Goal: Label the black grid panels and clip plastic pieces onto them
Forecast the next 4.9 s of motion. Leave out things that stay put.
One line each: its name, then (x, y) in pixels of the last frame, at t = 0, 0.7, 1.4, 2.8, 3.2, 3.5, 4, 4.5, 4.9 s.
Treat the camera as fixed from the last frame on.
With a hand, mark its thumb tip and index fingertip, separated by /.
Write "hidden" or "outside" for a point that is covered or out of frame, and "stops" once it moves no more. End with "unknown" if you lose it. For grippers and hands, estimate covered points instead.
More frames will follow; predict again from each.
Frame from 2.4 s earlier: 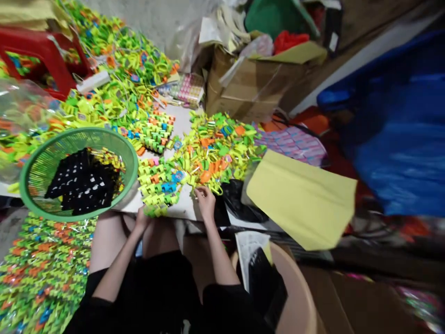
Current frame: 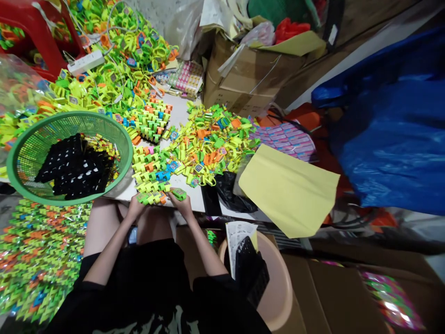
grid panel filled with colorful toy watches: (151, 175) (152, 177) (151, 175) hidden (156, 107) (160, 107) (152, 107) (150, 105) (149, 105)
green toy watch: (179, 194) (170, 197) (168, 195) hidden hidden hidden hidden hidden hidden
right hand: (171, 193)/(170, 190) (166, 199)/(165, 201) (162, 199)/(159, 195) unknown

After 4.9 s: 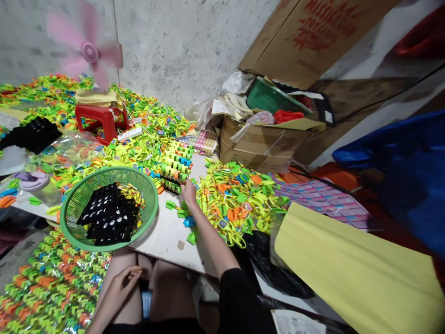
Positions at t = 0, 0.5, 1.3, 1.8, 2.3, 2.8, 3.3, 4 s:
smartphone: hidden hidden hidden hidden (241, 255) (245, 264) (212, 287) (227, 276)
left hand: (140, 273)/(143, 270) (176, 179)/(179, 168) (179, 178)/(181, 171) (179, 177)/(182, 169) (194, 190)/(195, 179) (208, 271)/(210, 269) (206, 274)/(226, 281) (179, 260)/(184, 257)
right hand: (180, 181)/(179, 181) (181, 181)/(179, 179) (183, 181)/(179, 179) (183, 181)/(181, 177) (226, 250)/(236, 243) (240, 271)/(255, 262) (205, 295)/(223, 278) (218, 280)/(239, 270)

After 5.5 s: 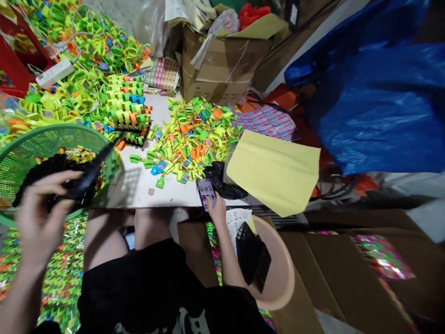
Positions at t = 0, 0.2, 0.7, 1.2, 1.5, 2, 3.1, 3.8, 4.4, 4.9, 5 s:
black grid panel: (90, 171) (146, 197) (138, 194) (139, 194) (143, 197) (149, 201) (148, 201) (144, 205) stops
green toy watch: (160, 183) (160, 183) (160, 183) (160, 183) (153, 173) (141, 180) (133, 179) stops
blue toy watch: hidden hidden hidden hidden hidden hidden (154, 170) (155, 171) (149, 182) (143, 179) (142, 177)
left hand: (71, 197)/(69, 186) (142, 215)/(137, 214) (144, 217)/(143, 214) (141, 208)/(138, 194) (145, 212)/(142, 198) (152, 213)/(147, 200) (136, 189)/(129, 182) (135, 183)/(136, 183) stops
right hand: (208, 196)/(214, 191) (208, 197)/(215, 191) (207, 198)/(214, 191) (167, 182)/(160, 177) (153, 177)/(152, 174) (135, 182)/(136, 184) (162, 164)/(157, 163) (151, 176)/(149, 172) (139, 182)/(140, 181) (135, 181)/(137, 181) (134, 181)/(136, 181)

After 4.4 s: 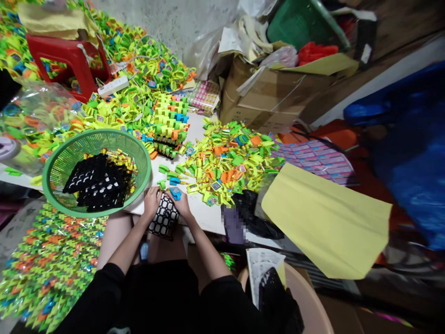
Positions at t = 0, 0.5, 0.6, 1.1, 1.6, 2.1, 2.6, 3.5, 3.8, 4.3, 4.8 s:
blue toy watch: (175, 193) (170, 189) (169, 187) (168, 184) (167, 181) (162, 183) (162, 181) (163, 184) (165, 185) (156, 182) (165, 186)
blue toy watch: (175, 180) (175, 180) (175, 180) (175, 180) (175, 180) (175, 180) (182, 176) (182, 187) (173, 182) (165, 186) (179, 183)
right hand: (167, 191)/(167, 190) (162, 189)/(163, 189) (161, 188)/(163, 189) (164, 191)/(163, 182) (160, 186)/(167, 184) (157, 190)/(160, 182) (185, 179)/(182, 169) (180, 187)/(181, 181) (171, 194)/(171, 189) (166, 189)/(165, 188) (167, 188)/(168, 187)

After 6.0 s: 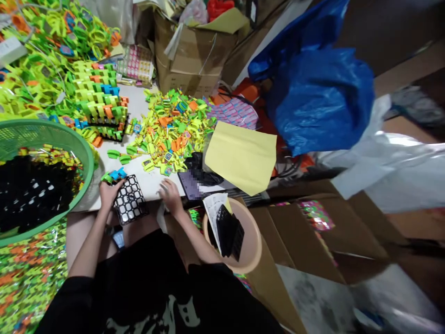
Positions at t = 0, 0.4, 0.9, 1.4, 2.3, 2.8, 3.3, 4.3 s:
right hand: (161, 190)/(160, 182) (201, 203)/(202, 196) (199, 202)/(202, 194) (197, 202)/(200, 194) (195, 191)/(194, 184) (194, 195)/(194, 187) (194, 195)/(192, 188) (194, 191)/(194, 185)

